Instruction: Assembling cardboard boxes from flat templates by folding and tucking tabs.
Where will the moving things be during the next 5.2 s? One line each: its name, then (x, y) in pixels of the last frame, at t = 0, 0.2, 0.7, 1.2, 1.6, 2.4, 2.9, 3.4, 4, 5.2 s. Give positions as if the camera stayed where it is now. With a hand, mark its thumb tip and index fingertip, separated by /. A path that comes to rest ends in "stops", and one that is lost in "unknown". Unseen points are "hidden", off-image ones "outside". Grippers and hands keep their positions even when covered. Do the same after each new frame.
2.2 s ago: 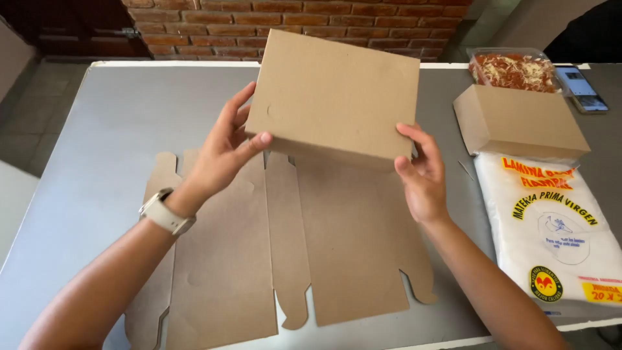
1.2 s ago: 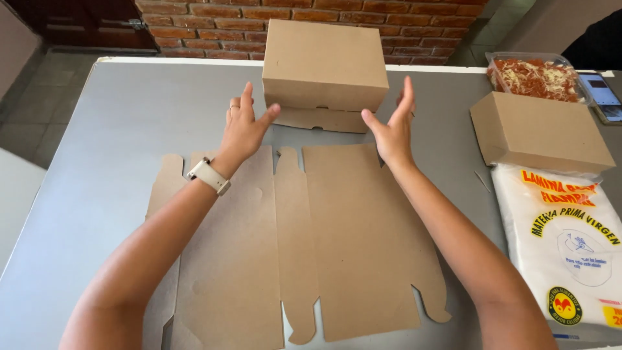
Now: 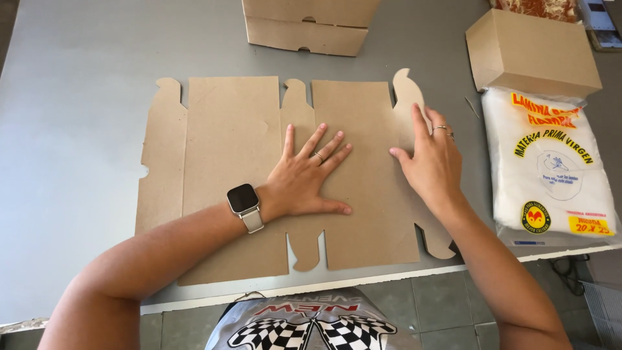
flat die-cut cardboard box template: (299, 175) (297, 174) (294, 174) (291, 173) (292, 174) (285, 175) (273, 182) (242, 193) (236, 179) (242, 179)
left hand: (353, 214)/(351, 148) (352, 213)/(351, 143) (353, 213)/(349, 144) (351, 217)/(334, 137) (341, 195)/(317, 118) (274, 234)/(266, 152) (263, 214)/(243, 130) (185, 148)/(207, 114) (213, 152)/(135, 93) (260, 204)/(226, 133)
right hand: (393, 152)/(417, 107) (435, 128)/(439, 110) (393, 158)/(385, 125) (345, 98)/(351, 71) (365, 212)/(368, 167) (399, 119)/(409, 96) (382, 156)/(388, 97) (261, 154)/(253, 103) (229, 179)/(222, 130) (269, 185)/(249, 150)

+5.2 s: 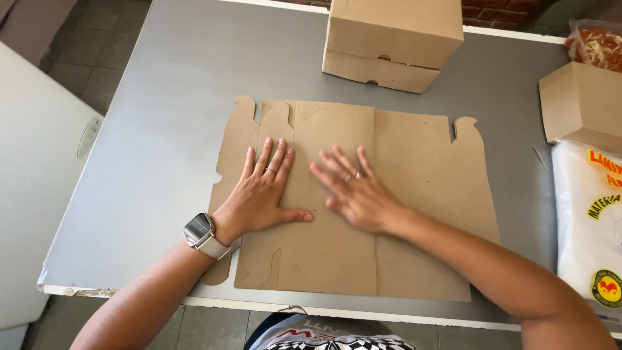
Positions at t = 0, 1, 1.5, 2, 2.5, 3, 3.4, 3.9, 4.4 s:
flat die-cut cardboard box template: (306, 196) (304, 198) (273, 195) (263, 195) (270, 195) (269, 193) (270, 192) (261, 192) (268, 191)
left hand: (313, 221)/(291, 151) (286, 158)/(231, 112) (234, 139)/(172, 91) (192, 137)/(160, 79) (247, 240)/(263, 152) (246, 246)/(263, 157) (247, 241)/(266, 159) (173, 171)/(159, 136) (223, 308)/(249, 209)
right hand: (326, 205)/(311, 169) (331, 237)/(338, 160) (280, 247)/(284, 168) (274, 242)/(280, 169) (280, 214)/(282, 167) (280, 150)/(268, 112) (282, 192)/(259, 159) (338, 148)/(336, 112) (336, 244)/(323, 196)

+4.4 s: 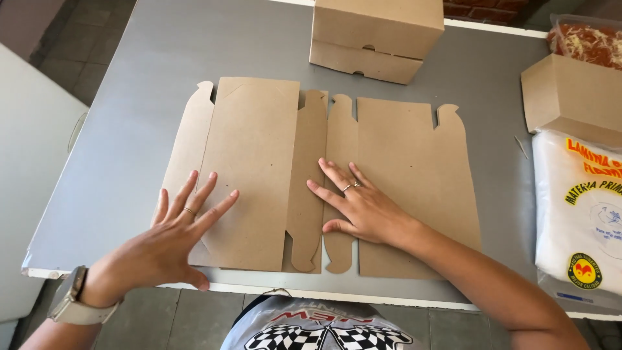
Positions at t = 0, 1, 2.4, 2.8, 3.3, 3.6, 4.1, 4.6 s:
flat die-cut cardboard box template: (255, 177) (256, 173) (334, 182) (338, 182) (336, 182) (337, 180) (340, 183) (341, 184)
left hand: (210, 293)/(235, 194) (211, 268)/(235, 232) (250, 153)/(231, 110) (239, 103)/(241, 87) (221, 82)/(227, 85) (212, 120)/(210, 93) (294, 114)/(272, 96) (293, 189)/(271, 133)
right hand: (322, 229)/(309, 182) (325, 225)/(314, 185) (294, 190)/(287, 144) (293, 185)/(288, 141) (293, 188)/(286, 145) (293, 187)/(280, 153) stops

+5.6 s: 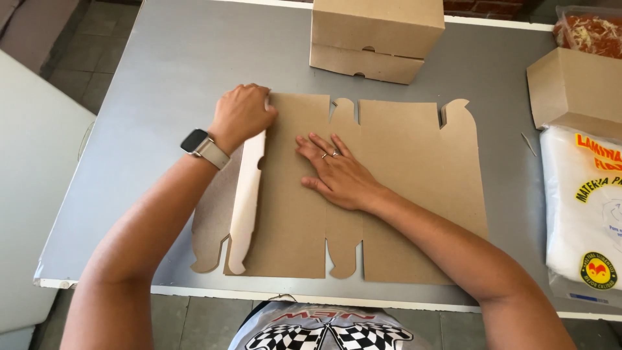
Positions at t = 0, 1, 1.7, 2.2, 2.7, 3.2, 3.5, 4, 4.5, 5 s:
left hand: (268, 111)/(266, 98) (246, 151)/(236, 110) (246, 149)/(239, 132) (244, 146)/(237, 126) (241, 149)/(249, 126) (273, 148)/(255, 125) (272, 154)/(253, 124) (272, 154)/(254, 124) (272, 152)/(253, 122) (271, 148)/(254, 118)
right hand: (301, 182)/(297, 148) (298, 157)/(291, 99) (300, 158)/(296, 89) (291, 137)/(285, 112) (279, 166)/(284, 122) (340, 123)/(334, 106) (336, 131)/(332, 96) (342, 110)/(335, 98) (329, 155)/(329, 120) (387, 136)/(394, 95)

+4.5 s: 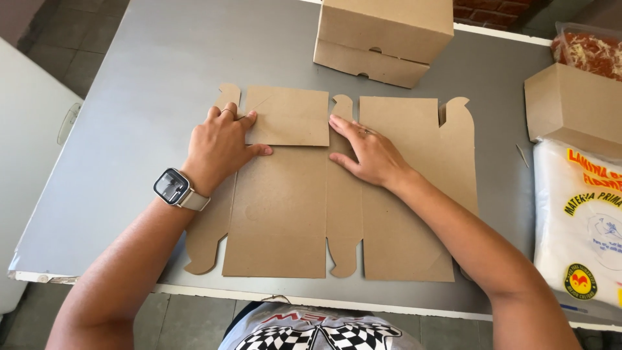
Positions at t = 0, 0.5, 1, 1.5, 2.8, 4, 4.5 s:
left hand: (272, 149)/(253, 116) (272, 145)/(255, 113) (271, 145)/(256, 112) (289, 156)/(250, 112) stops
right hand: (331, 155)/(332, 120) (390, 139)/(398, 98) (393, 116)/(400, 107) (390, 163)/(372, 105) (361, 170)/(375, 127) (378, 129)/(367, 126) (416, 157)/(413, 129)

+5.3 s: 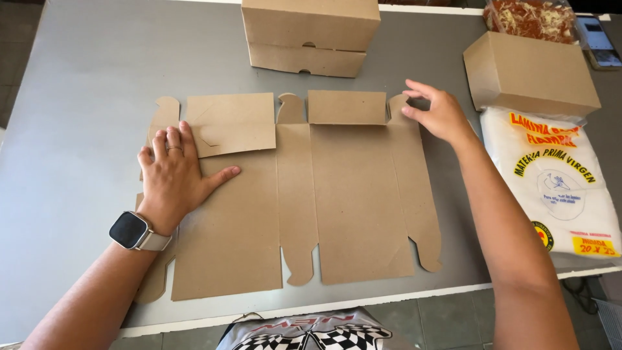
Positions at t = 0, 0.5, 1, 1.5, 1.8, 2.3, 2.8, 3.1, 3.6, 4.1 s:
left hand: (239, 168)/(183, 126) (239, 168)/(184, 125) (240, 167)/(182, 125) (256, 307)/(255, 228) (249, 294)/(254, 242) (249, 218)/(265, 203) (282, 229)/(287, 183) (243, 245)/(258, 202) (271, 269)/(282, 237) (307, 299)/(314, 228)
right hand: (403, 112)/(405, 83) (406, 147)/(399, 139) (400, 164)/(425, 130) (360, 282)/(350, 225) (367, 256)/(355, 240) (351, 215)/(354, 210) (314, 245)/(295, 199) (372, 241)/(358, 192) (430, 261)/(428, 196) (435, 255)/(423, 225)

